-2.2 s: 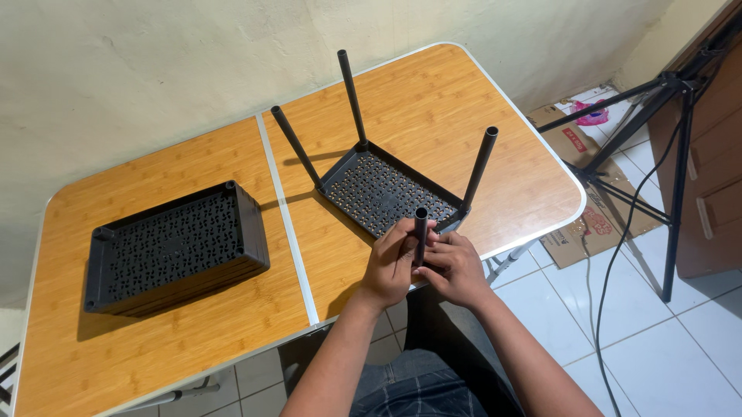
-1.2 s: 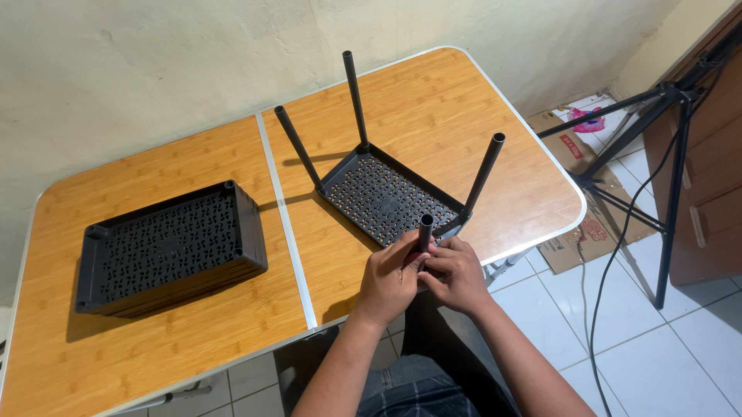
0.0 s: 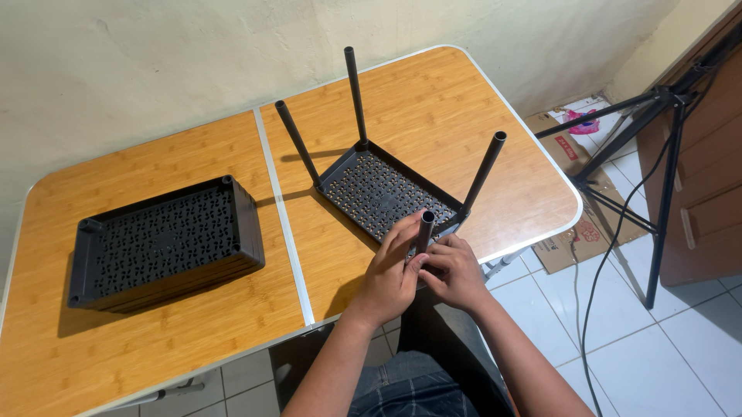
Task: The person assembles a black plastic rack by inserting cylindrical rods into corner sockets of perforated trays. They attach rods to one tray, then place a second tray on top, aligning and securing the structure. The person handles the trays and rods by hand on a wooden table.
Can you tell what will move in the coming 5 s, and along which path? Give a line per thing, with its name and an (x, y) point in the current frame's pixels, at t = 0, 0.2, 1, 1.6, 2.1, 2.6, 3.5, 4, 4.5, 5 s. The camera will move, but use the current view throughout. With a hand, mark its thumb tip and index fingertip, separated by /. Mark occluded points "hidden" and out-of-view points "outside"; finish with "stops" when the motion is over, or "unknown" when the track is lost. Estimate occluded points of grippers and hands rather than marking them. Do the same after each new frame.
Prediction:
left hand: (425, 254)/(428, 228) (424, 252)/(433, 233) (429, 253)/(428, 231) (431, 254)/(424, 240) (422, 252)/(432, 236) (425, 253)/(428, 231) (432, 252)/(424, 234) (430, 252)/(439, 222) (422, 256)/(431, 246) (422, 252)/(428, 236)

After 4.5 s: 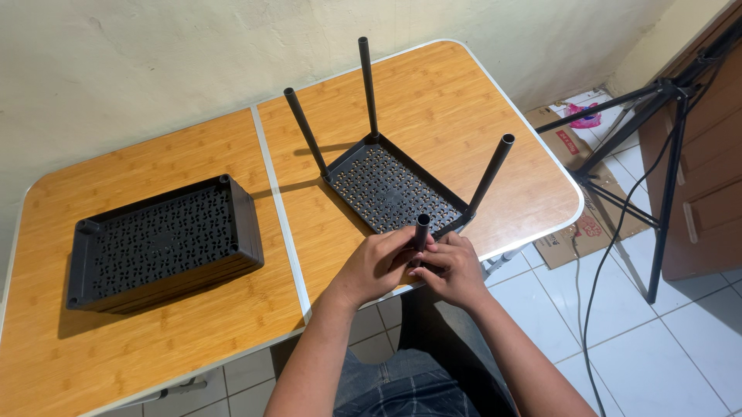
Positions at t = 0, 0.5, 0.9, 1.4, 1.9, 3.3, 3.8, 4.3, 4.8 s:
left hand: (422, 254)/(430, 244) (421, 250)/(427, 234) (426, 247)/(427, 229) (427, 244)/(423, 228) (430, 245)/(422, 230) (424, 252)/(434, 228) (429, 250)/(430, 232) (433, 247)/(422, 229) (428, 254)/(431, 220)

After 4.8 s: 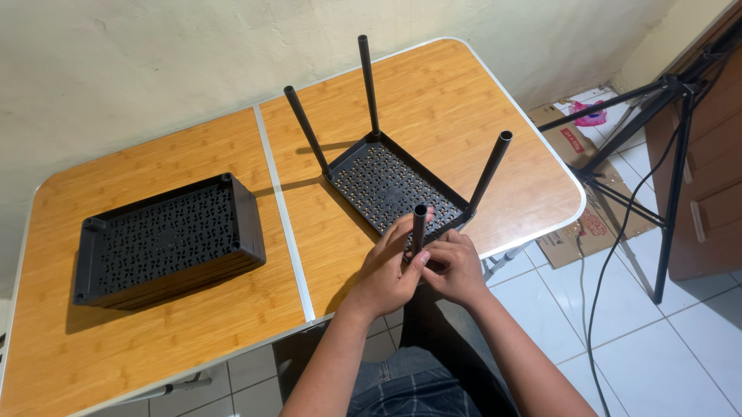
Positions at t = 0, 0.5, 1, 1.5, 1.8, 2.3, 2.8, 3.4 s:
left hand: (425, 252)/(427, 218) (421, 246)/(424, 233) (426, 248)/(419, 232) (417, 245)/(420, 213) (421, 246)/(426, 228) (426, 247)/(417, 227) (421, 246)/(425, 222) (426, 247)/(422, 229)

